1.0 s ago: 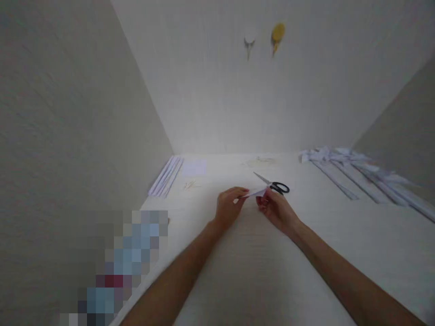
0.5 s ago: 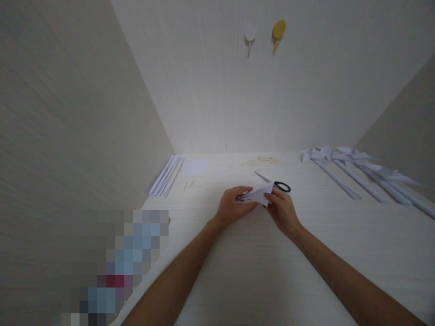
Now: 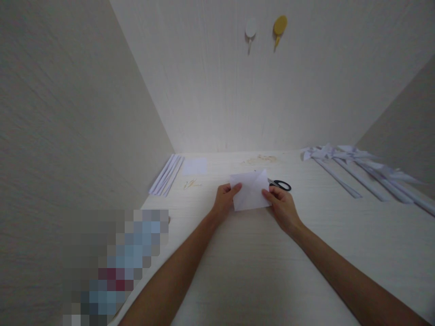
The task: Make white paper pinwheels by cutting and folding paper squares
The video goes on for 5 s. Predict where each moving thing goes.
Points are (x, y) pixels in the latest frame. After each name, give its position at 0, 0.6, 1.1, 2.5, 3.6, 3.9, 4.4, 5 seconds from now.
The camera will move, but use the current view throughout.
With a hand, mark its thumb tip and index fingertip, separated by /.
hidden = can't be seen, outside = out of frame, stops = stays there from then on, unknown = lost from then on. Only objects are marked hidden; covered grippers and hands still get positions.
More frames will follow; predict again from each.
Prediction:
creased white paper square: (249, 189) (249, 189) (248, 189) (241, 181) (231, 171) (230, 167) (234, 155) (241, 154)
black-handled scissors: (273, 182) (273, 182) (273, 182) (274, 183) (275, 177) (265, 188) (261, 194) (257, 198)
left hand: (243, 185)/(244, 189) (243, 183)/(245, 186) (248, 191)/(245, 188) (234, 181)/(234, 189) (230, 174)/(230, 181) (230, 171)/(231, 176) (235, 165)/(232, 168) (240, 163)/(237, 162)
right hand: (263, 191)/(263, 197) (262, 192)/(264, 197) (261, 193)/(265, 199) (281, 185)/(280, 185) (272, 189)/(271, 188) (260, 194)/(260, 203) (259, 199)/(263, 211) (254, 206)/(259, 216)

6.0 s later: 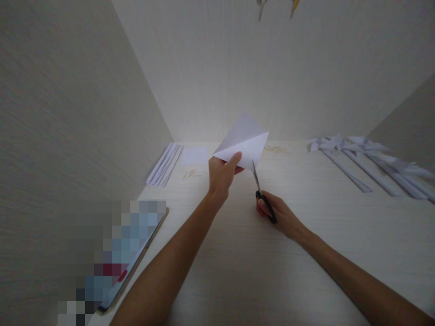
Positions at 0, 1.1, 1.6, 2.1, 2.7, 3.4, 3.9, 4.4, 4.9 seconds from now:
left hand: (243, 152)/(239, 151) (243, 153)/(239, 151) (243, 153)/(239, 151) (243, 153)/(239, 150) (243, 153)/(238, 152) (243, 153)/(238, 152) (243, 154)/(238, 152) (244, 155)/(238, 155) (247, 159)/(242, 159)

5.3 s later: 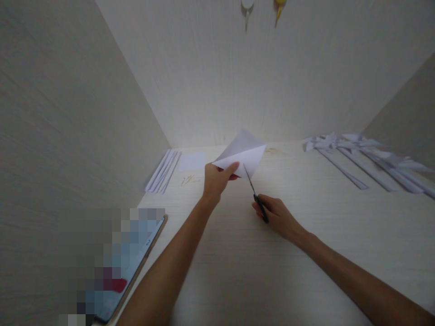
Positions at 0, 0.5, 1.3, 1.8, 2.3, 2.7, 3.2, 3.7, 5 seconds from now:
creased white paper square: (242, 154) (244, 156) (245, 157) (245, 157) (244, 157) (243, 160) (238, 162) (238, 163) (229, 165)
left hand: (241, 163)/(237, 164) (243, 165)/(239, 166) (244, 166)/(240, 168) (244, 167)/(240, 168) (244, 167)/(239, 167) (236, 163)/(230, 155) (234, 165)/(232, 165) (233, 166)/(231, 167) (226, 168)/(221, 169)

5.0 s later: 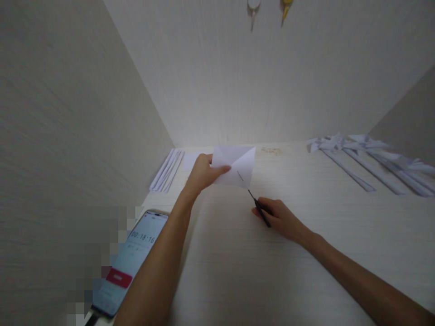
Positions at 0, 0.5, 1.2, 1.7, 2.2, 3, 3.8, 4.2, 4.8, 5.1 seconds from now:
creased white paper square: (233, 165) (227, 149) (229, 147) (235, 149) (236, 149) (238, 149) (237, 149) (237, 149) (241, 150) (242, 151)
left hand: (230, 167)/(225, 169) (229, 156)/(225, 155) (232, 159)/(230, 161) (238, 161)/(236, 164) (239, 161)/(237, 164) (240, 161)/(237, 164) (238, 162)/(237, 166) (238, 162)/(237, 166) (241, 164)/(238, 168) (242, 165)/(239, 170)

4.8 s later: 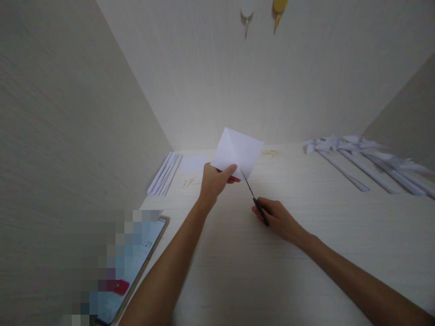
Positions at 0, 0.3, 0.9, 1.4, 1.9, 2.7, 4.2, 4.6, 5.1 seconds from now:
creased white paper square: (238, 153) (239, 154) (240, 155) (241, 157) (243, 159) (244, 160) (218, 155) (234, 158) (225, 154)
left hand: (238, 167)/(235, 171) (239, 167)/(236, 172) (240, 168)/(236, 172) (241, 170)/(238, 173) (243, 171)/(240, 175) (244, 172)/(241, 175) (218, 154)/(213, 152) (232, 163)/(227, 165) (220, 153)/(217, 158)

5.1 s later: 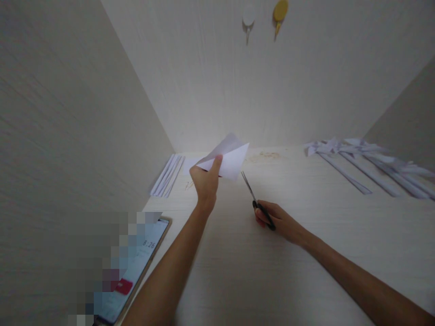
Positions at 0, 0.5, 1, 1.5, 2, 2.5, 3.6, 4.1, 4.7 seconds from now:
creased white paper square: (226, 157) (227, 156) (230, 158) (231, 159) (231, 160) (230, 158) (235, 162) stops
left hand: (222, 156)/(219, 160) (223, 157)/(221, 163) (225, 159)/(224, 165) (227, 160)/(226, 166) (227, 160)/(225, 167) (226, 161)/(225, 167) (230, 163)/(228, 171) (232, 164)/(230, 172) (232, 165)/(231, 173)

